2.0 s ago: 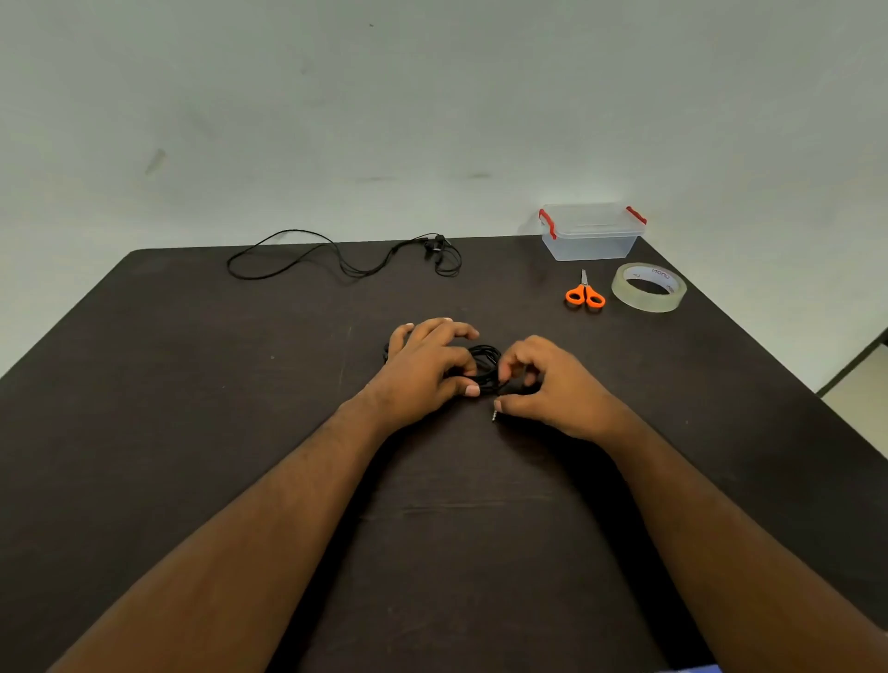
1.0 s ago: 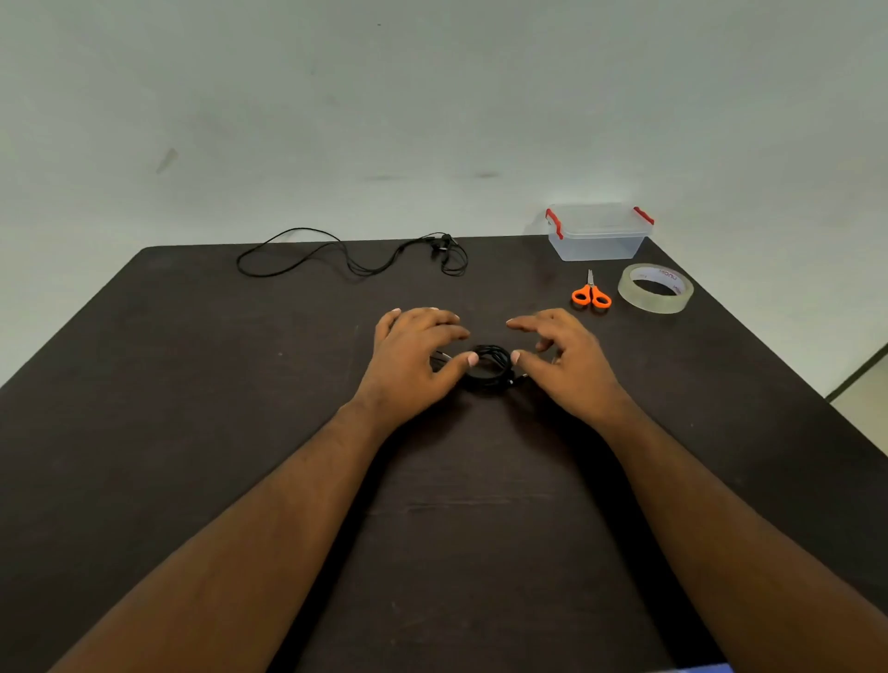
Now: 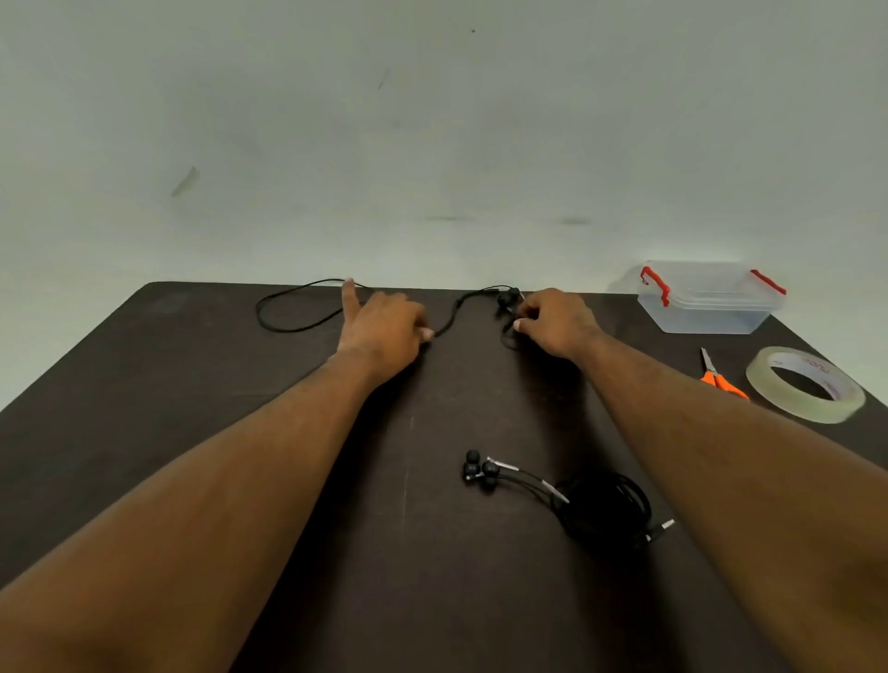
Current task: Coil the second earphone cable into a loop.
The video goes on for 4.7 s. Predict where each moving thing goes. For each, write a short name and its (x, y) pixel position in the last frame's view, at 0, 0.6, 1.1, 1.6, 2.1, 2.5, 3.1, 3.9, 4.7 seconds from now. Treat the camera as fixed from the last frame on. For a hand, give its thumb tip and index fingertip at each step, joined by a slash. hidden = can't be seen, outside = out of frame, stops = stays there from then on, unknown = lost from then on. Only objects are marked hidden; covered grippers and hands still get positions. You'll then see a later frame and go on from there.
black wired earphones: (433, 325) (266, 409) (325, 394) (350, 451) (348, 437) (352, 422) (340, 430) (346, 433) (346, 444)
left hand: (425, 326)/(420, 330) (186, 443)/(192, 448) (309, 379)/(302, 382) (371, 390)/(383, 400) (302, 405)/(319, 408) (324, 409)/(335, 407) (233, 395)/(252, 389) (322, 406)/(334, 405) (314, 403)/(331, 412)
right hand: (515, 324)/(518, 321) (372, 460)/(374, 459) (345, 379)/(328, 356) (457, 373)/(442, 363) (638, 344)/(619, 339) (413, 370)/(401, 306) (552, 320)/(554, 309) (344, 424)/(343, 391) (316, 437)/(313, 377)

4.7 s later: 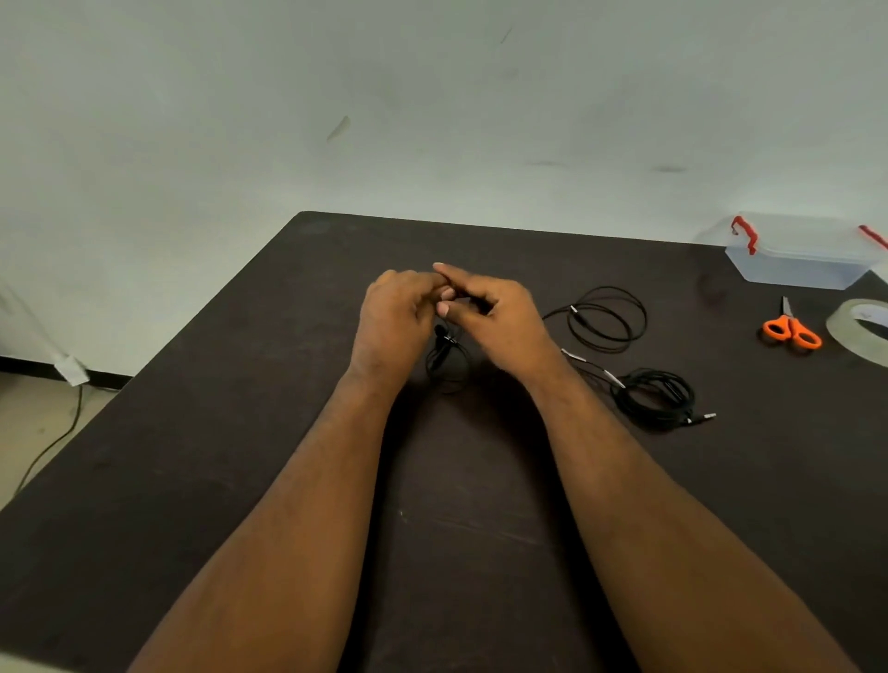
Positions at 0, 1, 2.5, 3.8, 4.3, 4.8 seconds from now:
black wired earphones: (451, 333) (458, 318) (417, 293) (424, 330) (422, 267) (355, 336)
left hand: (440, 286)/(450, 296) (425, 272)/(422, 277) (254, 287)/(265, 301) (350, 275)/(332, 249) (395, 264)/(402, 266) (462, 270)/(456, 231)
right hand: (439, 311)/(439, 270) (465, 284)/(483, 222) (505, 296)/(506, 291) (530, 255)/(525, 252) (524, 265)/(523, 258) (504, 262)/(507, 262)

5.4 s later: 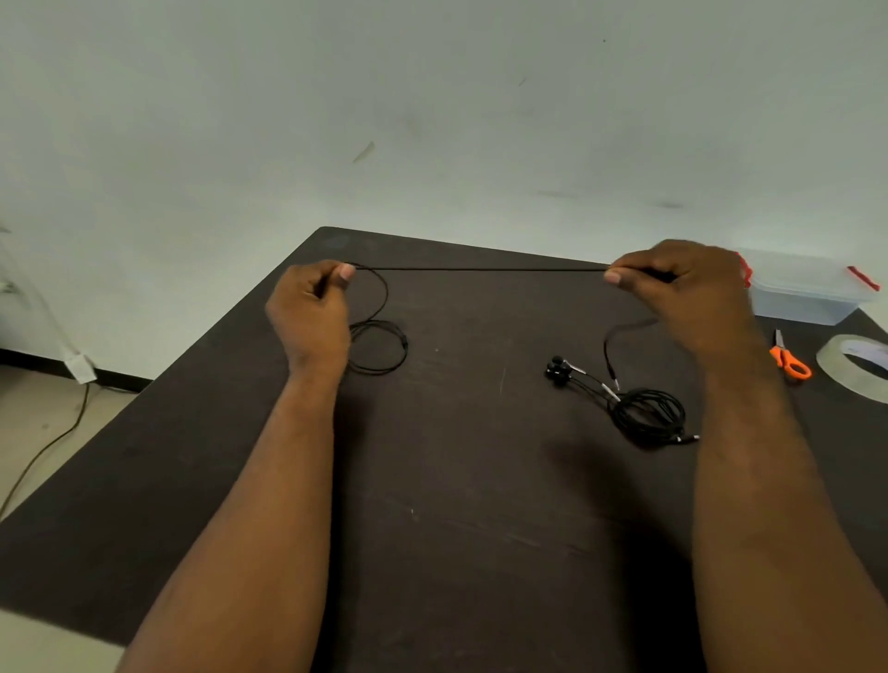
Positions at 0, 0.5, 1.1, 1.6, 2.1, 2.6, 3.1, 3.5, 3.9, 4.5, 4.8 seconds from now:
black wired earphones: (416, 272) (373, 343) (395, 329) (384, 343) (390, 344) (396, 348) (491, 358) (538, 341) (490, 357) (503, 371) (530, 336)
left hand: (347, 266)/(348, 266) (532, 308)/(513, 263) (355, 273)/(361, 270) (514, 340)/(501, 350) (510, 326)/(503, 336) (509, 366)/(486, 379) (494, 315)/(490, 328) (519, 370)/(513, 390) (483, 355)/(477, 361) (494, 348)/(494, 357) (514, 377)/(510, 385)
right hand: (606, 273)/(605, 263) (522, 283)/(517, 276) (457, 406)/(456, 412) (547, 326)/(538, 306) (501, 373)/(480, 369) (523, 342)/(515, 322) (485, 366)/(460, 357) (557, 319)/(549, 294) (486, 371)/(504, 399) (503, 355)/(476, 346) (529, 319)/(518, 297)

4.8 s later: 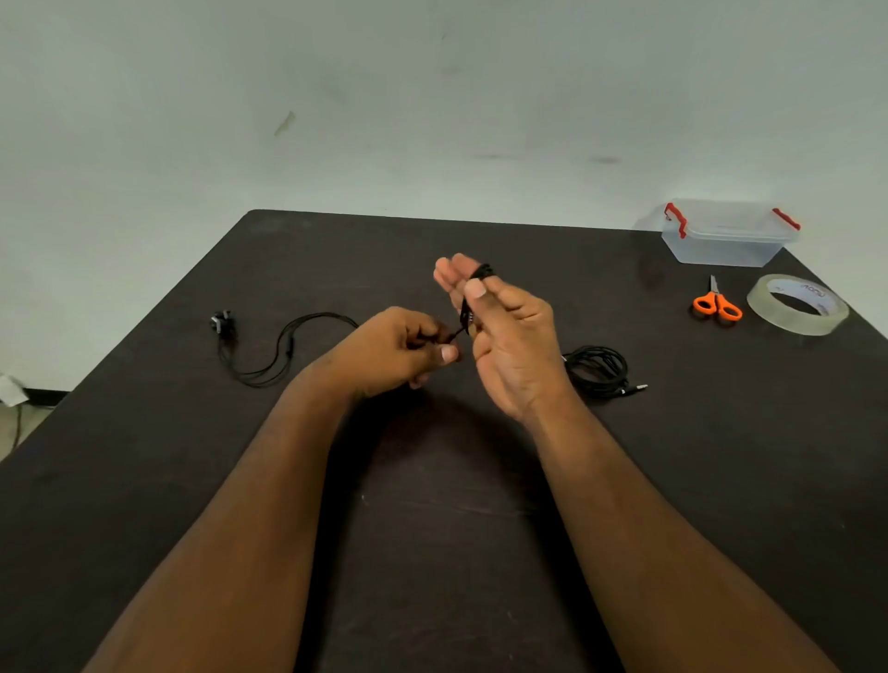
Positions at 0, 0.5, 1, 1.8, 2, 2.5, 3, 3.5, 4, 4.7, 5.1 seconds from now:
black wired earphones: (468, 305) (430, 356) (492, 288) (420, 359) (443, 325) (443, 320) (428, 359) (437, 334) (465, 315) stops
left hand: (457, 350)/(455, 358) (416, 335)/(406, 333) (459, 333)/(450, 362) (425, 303)/(410, 317) (428, 307)/(437, 323) (428, 337)/(426, 364) (407, 313)/(410, 303) (438, 318)/(457, 313) (446, 311)/(468, 302) (451, 310)/(457, 305) (459, 310)/(463, 312)
right hand: (462, 288)/(449, 267) (414, 352)/(400, 356) (513, 262)/(492, 235) (411, 353)/(397, 357) (447, 302)/(419, 296) (441, 326)/(438, 341) (421, 354)/(412, 366) (451, 311)/(436, 319) (488, 270)/(470, 292) (481, 280)/(477, 307) (484, 279)/(478, 308)

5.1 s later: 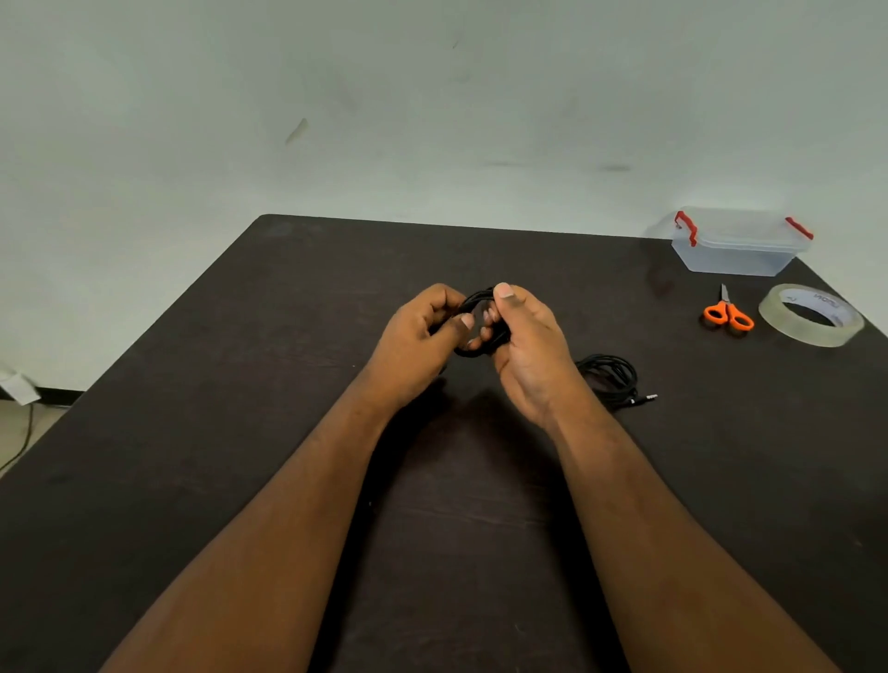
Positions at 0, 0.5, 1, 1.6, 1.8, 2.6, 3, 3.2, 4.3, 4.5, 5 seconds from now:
black wired earphones: (475, 323) (451, 336) (449, 344) (458, 324) (456, 326) (438, 346) (446, 346) (448, 343) (461, 321) (461, 335) (466, 346)
left hand: (468, 318)/(472, 319) (449, 327)/(447, 311) (444, 336)/(460, 322) (445, 316)/(451, 296) (460, 315)/(465, 312) (441, 338)/(425, 351) (454, 347)/(439, 356) (458, 352)/(437, 358) (465, 347)/(460, 276) (468, 323)/(470, 280) (472, 336)/(484, 291)
right hand: (494, 287)/(488, 316) (458, 308)/(452, 339) (449, 318)/(454, 349) (472, 301)/(467, 327) (477, 295)/(468, 318) (453, 322)/(457, 354) (463, 320)/(461, 352) (466, 321)/(463, 352) (486, 291)/(478, 307) (477, 296)/(469, 318) (477, 306)/(454, 325)

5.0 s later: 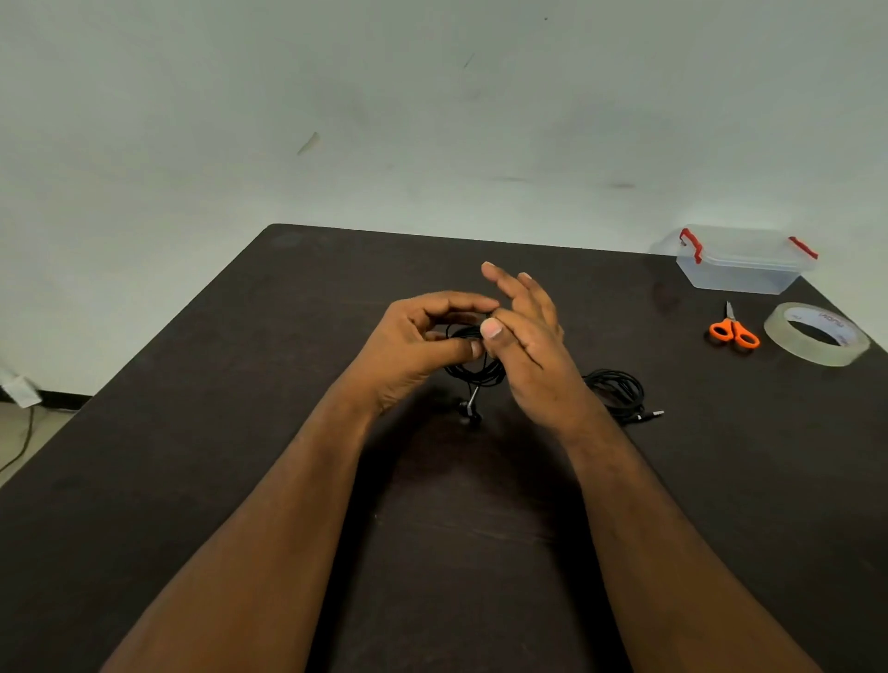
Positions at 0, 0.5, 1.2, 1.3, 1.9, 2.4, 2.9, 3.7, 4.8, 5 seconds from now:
black wired earphones: (475, 359) (483, 352) (482, 331) (481, 330) (501, 323) (506, 325) (503, 333) (506, 327) (493, 332) (496, 327)
left hand: (480, 349)/(493, 304) (494, 342)/(500, 296) (486, 320)/(446, 357) (482, 318)/(439, 363) (495, 323)/(494, 362) (477, 352)/(474, 345) (462, 298)/(445, 256) (497, 341)/(499, 333) (499, 338)/(498, 338) (484, 322)/(493, 320)
right hand: (486, 320)/(463, 338) (511, 306)/(503, 326) (515, 301)/(505, 323) (515, 304)/(505, 323) (536, 294)/(518, 315) (538, 292)/(525, 312) (537, 290)/(523, 310) (544, 288)/(529, 308) (518, 299)/(511, 318) (522, 301)/(513, 314)

